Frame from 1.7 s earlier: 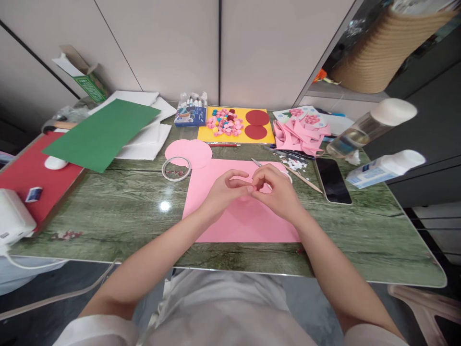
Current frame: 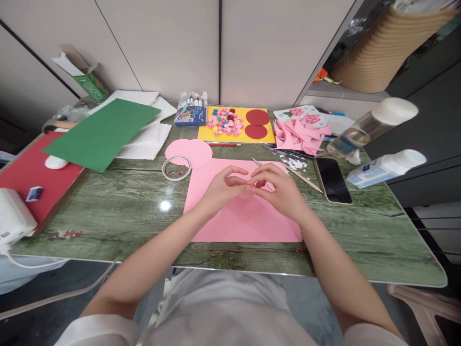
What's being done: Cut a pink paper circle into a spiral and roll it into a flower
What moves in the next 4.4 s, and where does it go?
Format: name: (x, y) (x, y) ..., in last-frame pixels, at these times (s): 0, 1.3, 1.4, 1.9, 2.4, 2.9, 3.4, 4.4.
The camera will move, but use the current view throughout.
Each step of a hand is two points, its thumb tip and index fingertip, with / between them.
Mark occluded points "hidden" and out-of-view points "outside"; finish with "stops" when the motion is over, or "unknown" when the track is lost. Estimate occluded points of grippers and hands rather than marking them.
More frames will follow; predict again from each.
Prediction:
right hand: (251, 188)/(249, 187) (252, 192)/(255, 192) (251, 193)/(256, 193) (253, 194)/(249, 191) (251, 189)/(251, 188) (250, 192)/(251, 189) (250, 192)/(245, 190) (250, 189)/(258, 191)

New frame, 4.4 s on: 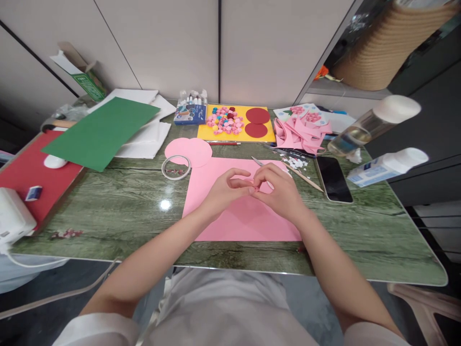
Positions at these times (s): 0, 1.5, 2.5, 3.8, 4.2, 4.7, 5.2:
right hand: (250, 188)/(258, 190) (251, 193)/(245, 188) (251, 197)/(245, 194) (254, 191)/(246, 187) (251, 189)/(253, 188) (253, 193)/(247, 188) (254, 185)/(253, 182)

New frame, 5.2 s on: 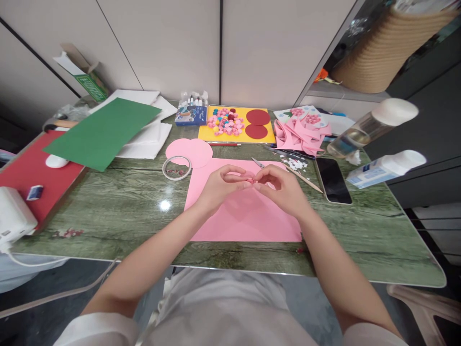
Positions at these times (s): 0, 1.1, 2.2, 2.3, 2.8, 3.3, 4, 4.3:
pink paper spiral flower: (251, 182) (249, 181) (248, 186) (249, 186) (251, 191) (251, 187) (251, 195) (253, 189)
left hand: (250, 186)/(244, 173) (250, 183)/(243, 172) (252, 188)/(250, 176) (253, 187)/(249, 175) (255, 194)/(251, 180) (253, 189)/(249, 175) (253, 197)/(251, 181) (254, 189)/(250, 176)
right hand: (254, 185)/(254, 182) (252, 185)/(252, 183) (251, 189)/(246, 186) (251, 187)/(248, 185) (251, 195)/(248, 192) (253, 188)/(248, 186) (252, 199)/(245, 193) (253, 190)/(249, 188)

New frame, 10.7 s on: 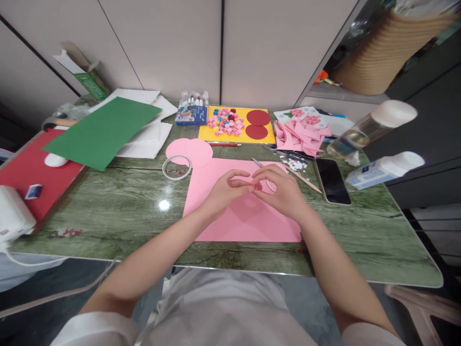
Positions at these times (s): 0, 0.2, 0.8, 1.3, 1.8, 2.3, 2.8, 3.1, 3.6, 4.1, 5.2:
pink paper spiral flower: (256, 188) (255, 190) (254, 189) (253, 190) (254, 189) (251, 186) (248, 183) (248, 182) (247, 183) (249, 192) (251, 194)
left hand: (254, 188)/(249, 176) (254, 189)/(249, 178) (254, 190)/(252, 179) (252, 191)/(249, 179) (254, 190)/(250, 179) (252, 186)/(246, 175) (249, 184)/(242, 172) (249, 184)/(243, 172) (247, 181)/(241, 171) (249, 192)/(249, 181) (253, 194)/(251, 182)
right hand: (253, 188)/(254, 186) (253, 191)/(254, 188) (254, 192)/(251, 190) (254, 193)/(252, 190) (255, 191)/(251, 190) (256, 187)/(253, 184) (253, 186)/(251, 183) (253, 185)/(251, 182) (250, 186)/(246, 181) (251, 196)/(244, 191) (252, 197)/(249, 194)

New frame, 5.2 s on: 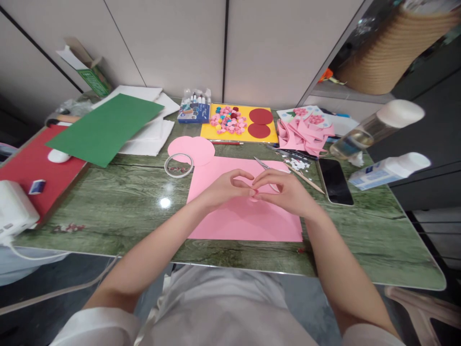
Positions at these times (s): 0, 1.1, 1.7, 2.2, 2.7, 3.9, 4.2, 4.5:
left hand: (256, 192)/(253, 181) (257, 189)/(253, 177) (255, 194)/(252, 181) (256, 188)/(251, 176) (253, 190)/(253, 179) (252, 188)/(253, 171) stops
right hand: (255, 196)/(252, 193) (256, 191)/(252, 189) (257, 196)/(252, 192) (257, 190)/(253, 188) (260, 193)/(253, 189) (257, 191)/(257, 187) (259, 189)/(259, 189) (264, 189)/(258, 191)

